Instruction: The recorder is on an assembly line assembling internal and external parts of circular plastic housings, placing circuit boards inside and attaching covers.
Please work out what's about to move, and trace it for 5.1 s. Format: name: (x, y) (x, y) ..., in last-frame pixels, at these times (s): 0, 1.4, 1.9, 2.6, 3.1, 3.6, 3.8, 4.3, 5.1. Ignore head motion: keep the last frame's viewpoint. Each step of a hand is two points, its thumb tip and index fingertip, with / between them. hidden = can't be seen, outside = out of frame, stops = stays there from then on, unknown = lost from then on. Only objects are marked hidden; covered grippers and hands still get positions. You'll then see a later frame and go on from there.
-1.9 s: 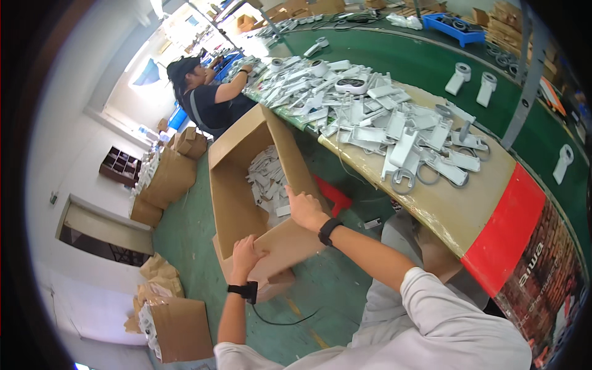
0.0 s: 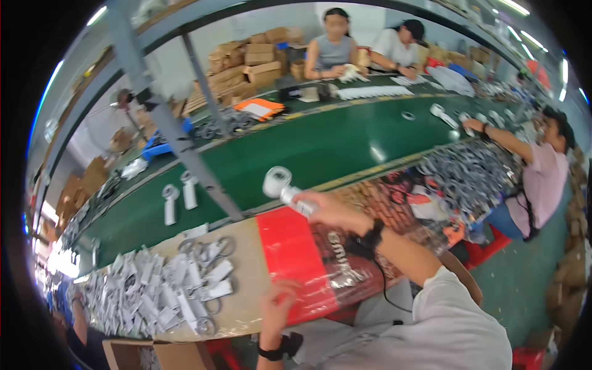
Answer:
white handheld fan housing: (288, 191) (420, 277) (390, 289) (387, 289) (367, 285) (325, 174) (328, 137) stops
gray plastic ring cover: hidden (505, 231) (442, 287) (404, 291) (353, 274) (318, 160) (325, 124) stops
left hand: (294, 295)/(296, 296) (389, 288)/(373, 256) (374, 294)/(336, 255) (366, 286)/(354, 260) (351, 276)/(321, 248) (319, 291)/(321, 289) (339, 288)/(344, 286) (318, 196)/(320, 191) (316, 214)/(312, 200)
right hand: (311, 218)/(296, 202) (432, 270)/(435, 219) (391, 307)/(408, 259) (368, 297)/(360, 269) (366, 283)/(343, 273) (331, 181)/(329, 181) (327, 187)/(327, 180) (323, 186)/(315, 185) (324, 213)/(318, 211)

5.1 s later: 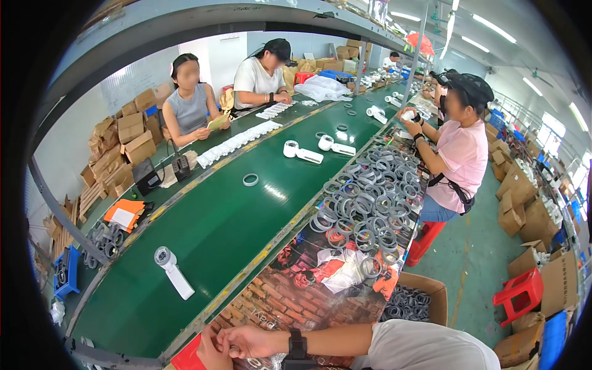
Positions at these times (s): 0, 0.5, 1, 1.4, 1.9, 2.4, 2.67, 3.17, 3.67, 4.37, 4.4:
left hand: (221, 337)/(208, 326) (226, 337)/(218, 328) (230, 339)/(224, 333) (226, 337)/(221, 332) (226, 337)/(220, 333) (229, 337)/(224, 331) (223, 335)/(219, 328) (217, 339)/(213, 333) (216, 351)/(210, 350) (228, 355)/(225, 353) (228, 354)/(226, 353)
right hand: (226, 338)/(219, 340) (230, 341)/(223, 343) (231, 344)/(225, 344) (226, 341)/(221, 343) (231, 336)/(222, 340) (232, 335)/(225, 339) (228, 335)/(218, 338) (221, 336)/(214, 342) (223, 332)/(212, 329) (225, 343)/(216, 344) (225, 343)/(217, 343)

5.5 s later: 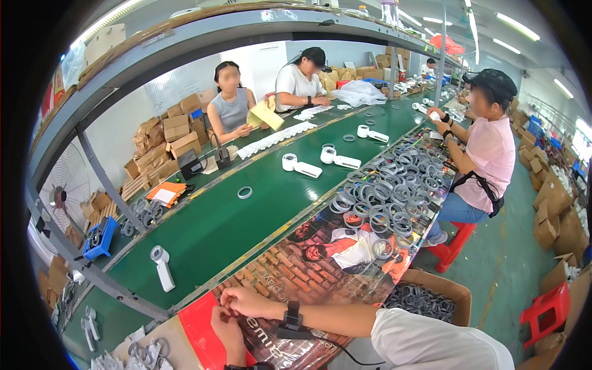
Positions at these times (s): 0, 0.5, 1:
left hand: (234, 320)/(230, 315) (229, 316)/(228, 313) (222, 313)/(226, 310)

